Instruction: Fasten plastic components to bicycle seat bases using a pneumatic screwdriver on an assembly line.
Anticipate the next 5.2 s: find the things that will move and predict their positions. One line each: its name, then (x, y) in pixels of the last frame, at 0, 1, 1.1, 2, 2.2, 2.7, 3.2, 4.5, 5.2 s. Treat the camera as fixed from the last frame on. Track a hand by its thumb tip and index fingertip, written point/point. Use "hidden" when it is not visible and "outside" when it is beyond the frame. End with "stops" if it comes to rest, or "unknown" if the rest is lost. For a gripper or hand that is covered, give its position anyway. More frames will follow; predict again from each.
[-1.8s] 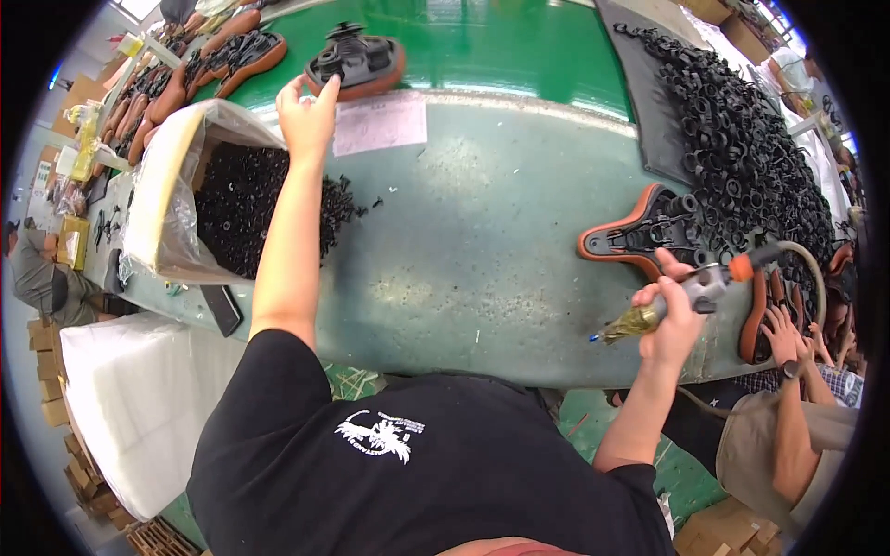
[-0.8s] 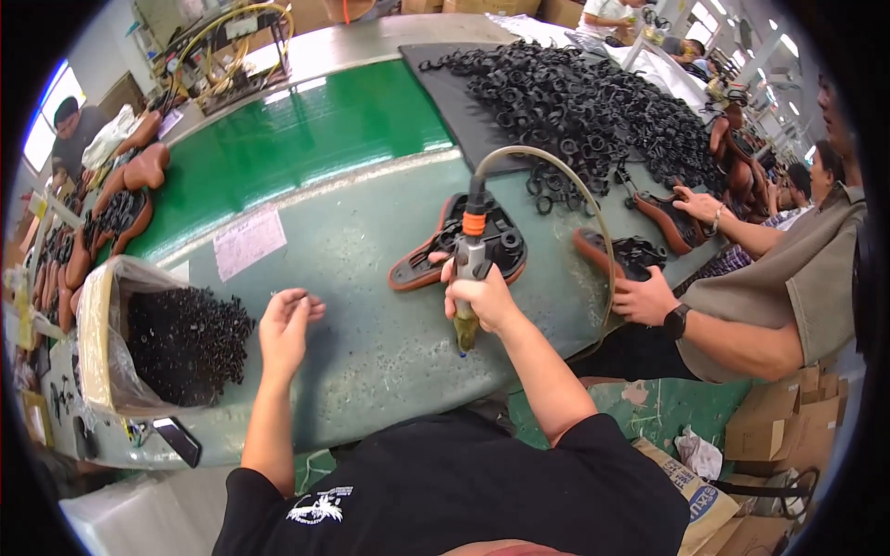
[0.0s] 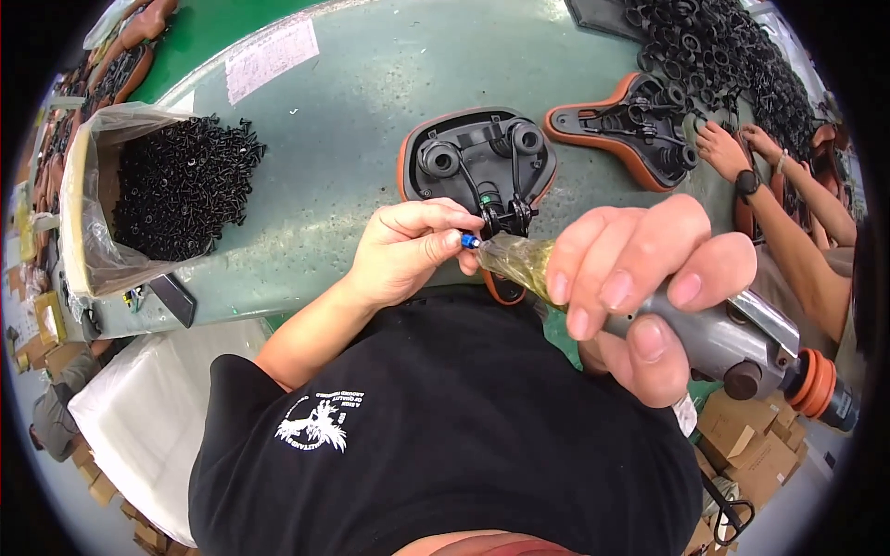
pneumatic screwdriver: (688, 331) (731, 320) (728, 313) (629, 219) (571, 204) (490, 214) (474, 198) (503, 233) (483, 155)
brown and black bicycle seat: (478, 181) (489, 185) (486, 189) (478, 191) (472, 187) (464, 193) stops
left hand: (448, 239)/(470, 222) (463, 176)/(437, 135) (458, 176)/(434, 139) (440, 172)/(425, 132) (446, 173)/(429, 130) (450, 174)/(430, 141) (461, 167)/(438, 139) stops
right hand: (641, 334)/(690, 293) (676, 287)/(716, 259) (676, 287)/(712, 258) (557, 193)/(580, 129) (502, 181)/(513, 118) (478, 198)/(464, 137) (443, 183)/(445, 109) (450, 195)/(471, 142) (408, 150)/(406, 114)

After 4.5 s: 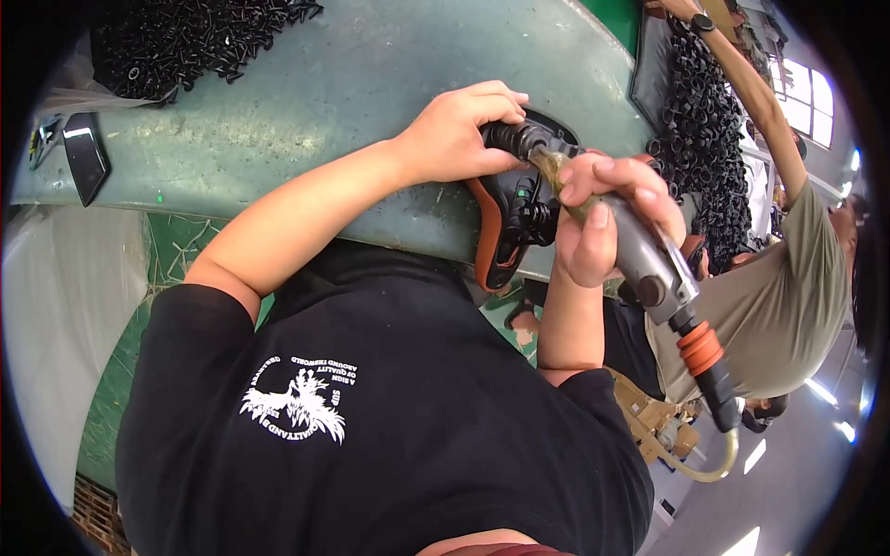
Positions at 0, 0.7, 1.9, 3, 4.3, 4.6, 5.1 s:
pneumatic screwdriver: (642, 261) (656, 205) (700, 309) (712, 353) (683, 269) (683, 236) (675, 275)
brown and black bicycle seat: (517, 188) (515, 188) (550, 197) (550, 197) (518, 204) (519, 205) outside
left hand: (507, 158)/(515, 125) (512, 161)/(512, 125) (315, 18)/(310, 4) (555, 235)/(576, 231) (534, 188)/(548, 162) (535, 188)/(550, 162) outside
right hand: (597, 205)/(660, 195) (572, 142)/(614, 127) (659, 277)/(699, 269) (690, 360)/(720, 340) (641, 234)/(673, 222) (626, 180)/(651, 180) (651, 245)/(665, 241)

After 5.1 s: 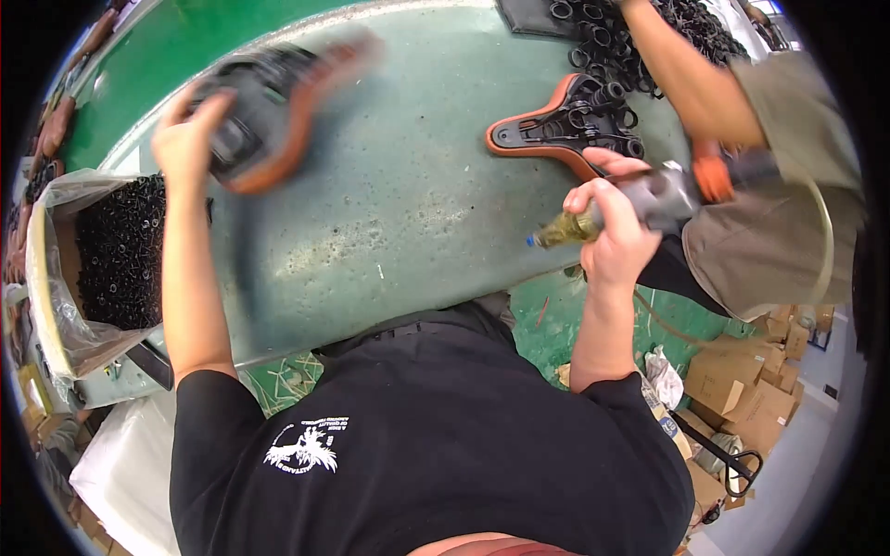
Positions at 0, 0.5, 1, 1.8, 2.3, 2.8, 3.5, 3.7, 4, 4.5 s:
pneumatic screwdriver: (651, 199) (530, 139) (599, 246) (620, 366) (528, 307) (421, 250) (560, 293) (591, 304) (607, 296) (658, 341)
brown and black bicycle seat: (267, 114) (114, 79) stops
brown and black bicycle seat: (570, 125) (511, 118) (404, 219) (404, 219) (418, 222) (414, 224) stops
left hand: (223, 99)/(214, 85) (212, 222)/(204, 216) (259, 227)/(256, 212) (389, 300)/(408, 284) (385, 213)/(361, 191) (393, 206)/(373, 179) (209, 209)/(204, 206) (211, 209)/(203, 204) (214, 198)/(205, 196) (410, 284)/(424, 257)
right hand: (598, 185)/(613, 167) (492, 164)/(492, 145) (540, 277)/(544, 240) (546, 391)/(596, 359) (446, 281)/(461, 237) (346, 241)/(345, 228) (479, 298)/(494, 256) (528, 303)/(566, 257) (552, 310)/(574, 268) (624, 381)/(668, 343)

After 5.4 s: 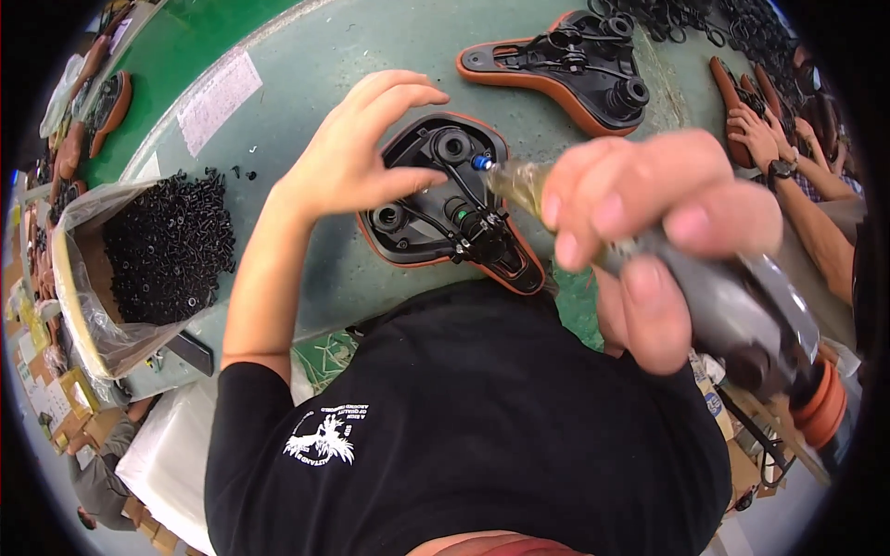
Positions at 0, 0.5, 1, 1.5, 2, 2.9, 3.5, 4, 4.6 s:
pneumatic screwdriver: (702, 299) (590, 182) (682, 255) (576, 78) (578, 203) (662, 332) (628, 247) (486, 218) (500, 255)
brown and black bicycle seat: (442, 197) (436, 212) (385, 200) (142, 46) (142, 46) hidden hidden hidden hidden
brown and black bicycle seat: (570, 67) (570, 67) (570, 67) (562, 68) (458, 172) (445, 159) (459, 173) (456, 174) (459, 193)
left hand: (438, 164)/(437, 92) (451, 174)/(459, 143) (362, 163)/(364, 124) (259, 183)/(247, 171) (282, 186)/(282, 183) (429, 241)/(445, 218) (423, 163)/(397, 115) (432, 160)/(408, 125) (434, 212)/(407, 178)
right hand: (634, 276)/(694, 225) (471, 164)/(479, 139) (589, 228)/(614, 168) (527, 91)/(534, 75) (554, 242)/(549, 217) (610, 377)/(658, 301) (525, 210)/(551, 150) (409, 195)/(408, 165) (434, 245)/(438, 161)

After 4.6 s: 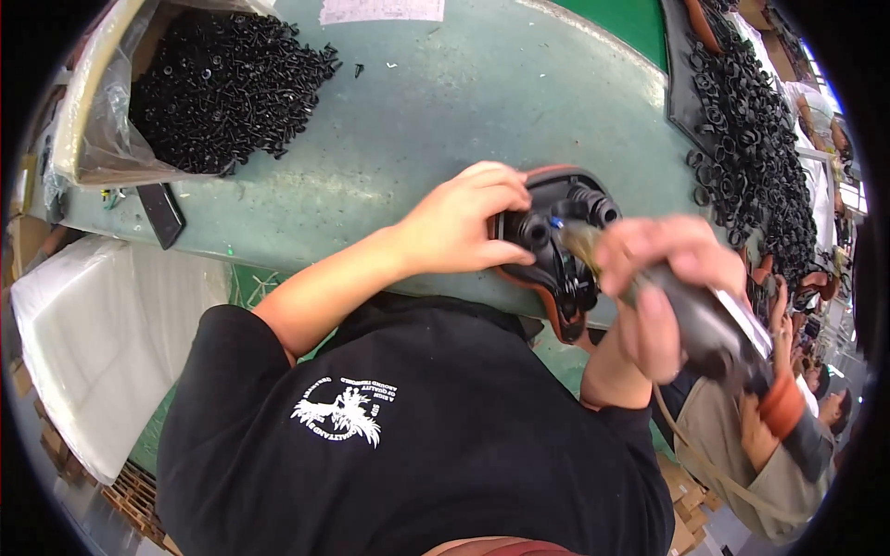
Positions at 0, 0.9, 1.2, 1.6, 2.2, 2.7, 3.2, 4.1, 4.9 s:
pneumatic screwdriver: (698, 327) (729, 418) (736, 414) (718, 339) (726, 322) (694, 266) (616, 248) (727, 406) (730, 425)
brown and black bicycle seat: (556, 239) (580, 233) (580, 233) (555, 255) (562, 244) hidden hidden hidden hidden
brown and black bicycle seat: hidden (684, 210) (684, 210) (684, 210) (684, 210) (684, 210) (583, 179) (583, 234) (573, 232)
left hand: (522, 239)/(523, 200) (572, 302)/(596, 280) (591, 280)/(610, 250) (567, 223)/(591, 201) (554, 206)/(579, 181) (354, 59)/(346, 44) (310, 83)/(311, 80) (528, 244)/(551, 245) (550, 209)/(563, 172)
right hand: (645, 295)/(694, 260) (701, 429)/(738, 417) (702, 409)/(743, 399) (678, 285)/(714, 273) (687, 274)/(717, 254) (674, 245)/(683, 242) (584, 276)/(584, 255) (686, 379)/(729, 371) (711, 391)/(738, 386)

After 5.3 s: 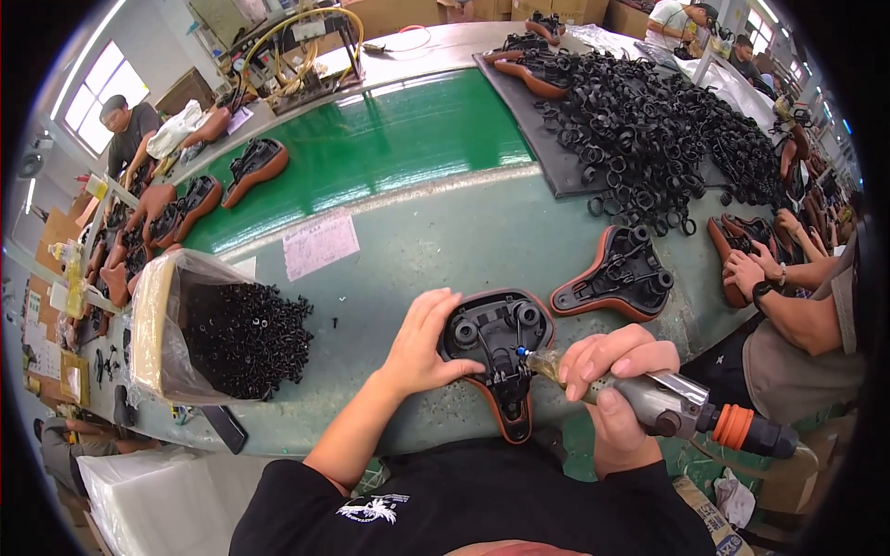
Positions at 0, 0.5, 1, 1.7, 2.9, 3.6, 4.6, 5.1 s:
pneumatic screwdriver: (654, 403) (617, 397) (519, 359) (486, 361) (598, 395) (658, 421) (576, 337) (655, 322)
brown and black bicycle seat: (498, 350) (501, 356) (493, 358) (495, 360) (494, 361) (494, 361) (491, 379) (300, 216)
left hand: (474, 351)/(462, 311) (479, 341)/(471, 308) (474, 340)/(456, 308) (474, 343)/(464, 315) (373, 314)/(373, 308) (504, 389)/(523, 387) (507, 344)/(514, 324) (285, 244)/(250, 240)
right hand: (595, 395)/(622, 368) (582, 389)/(609, 348) (485, 350)/(502, 315) (475, 355)/(483, 322) (586, 401)/(584, 362) (619, 444)/(645, 415) (519, 330)/(521, 315) (625, 316)/(635, 306)

